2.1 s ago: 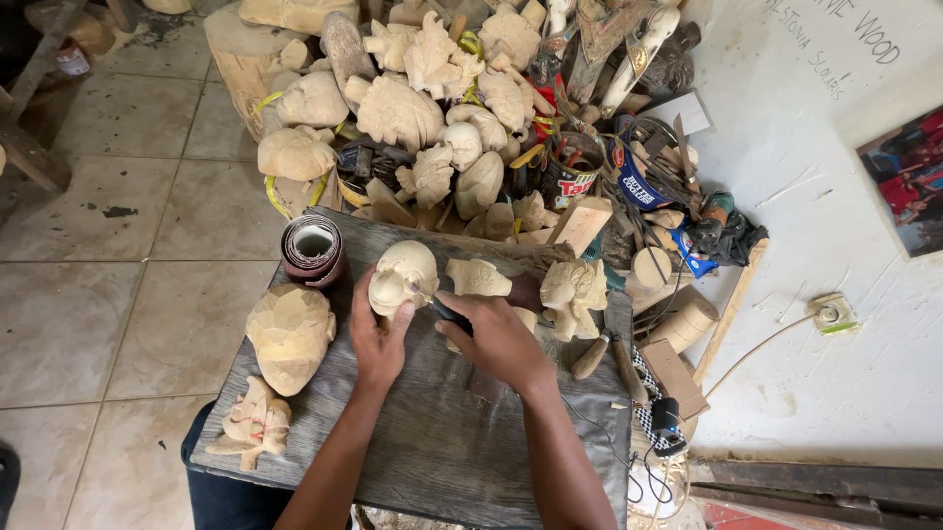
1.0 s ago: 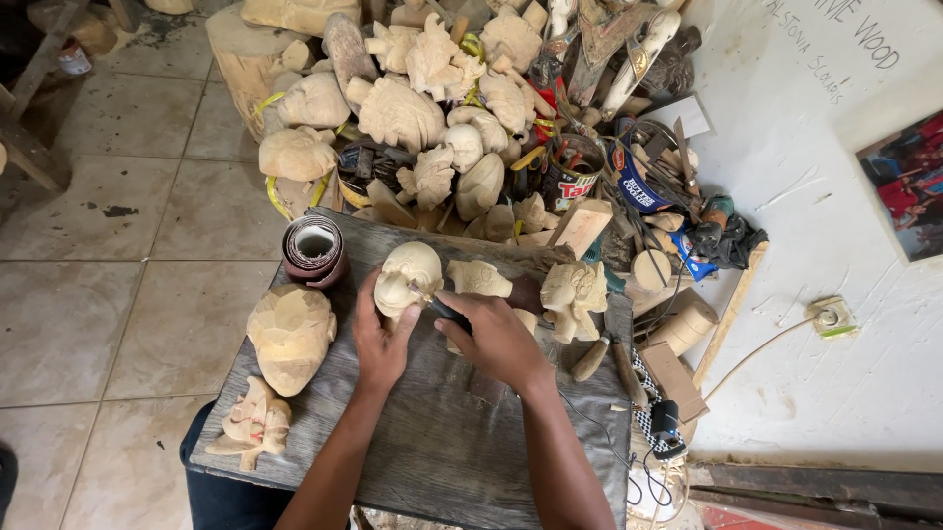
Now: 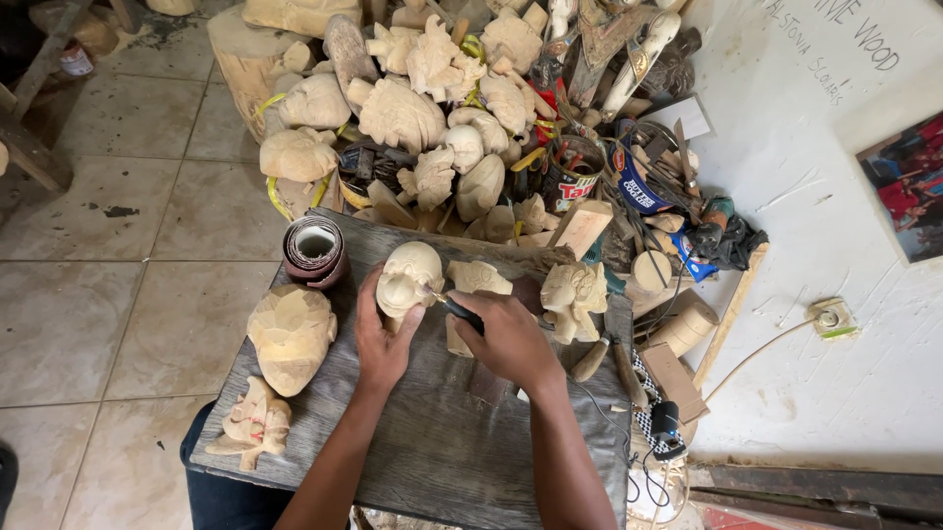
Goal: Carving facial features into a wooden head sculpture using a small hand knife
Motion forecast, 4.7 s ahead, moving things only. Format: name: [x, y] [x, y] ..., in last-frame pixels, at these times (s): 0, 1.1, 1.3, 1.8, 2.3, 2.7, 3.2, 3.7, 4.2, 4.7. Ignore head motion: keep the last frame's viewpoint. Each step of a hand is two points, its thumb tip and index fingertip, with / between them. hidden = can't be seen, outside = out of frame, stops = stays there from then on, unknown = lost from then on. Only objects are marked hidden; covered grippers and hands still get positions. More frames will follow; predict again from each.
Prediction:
left hand: [422, 306]/[383, 272] [429, 307]/[382, 268] [426, 309]/[368, 269] [439, 318]/[372, 264] [437, 319]/[370, 263] stops

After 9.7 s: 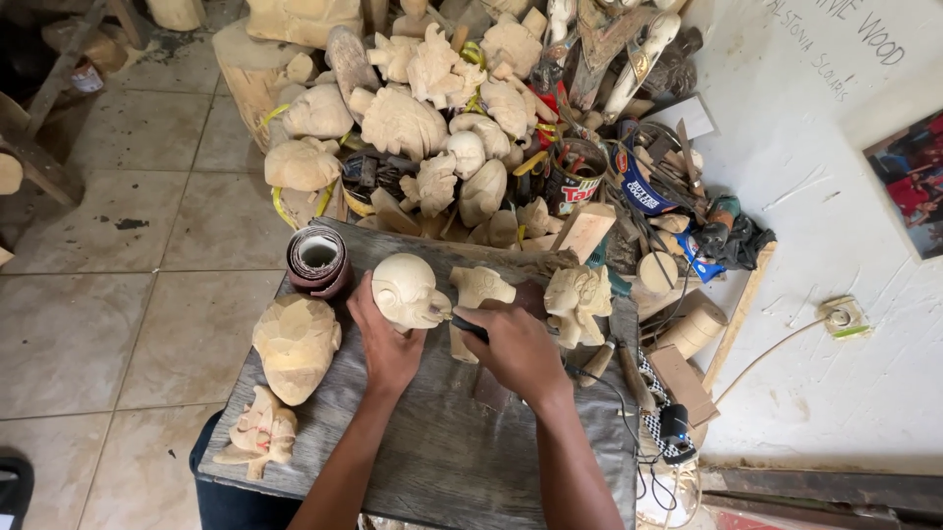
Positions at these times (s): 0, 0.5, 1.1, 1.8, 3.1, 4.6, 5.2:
right hand: [470, 337]/[450, 310] [470, 337]/[452, 310] [473, 337]/[455, 310] [466, 330]/[447, 297] [455, 330]/[436, 296] [463, 334]/[440, 308] [462, 331]/[441, 311]

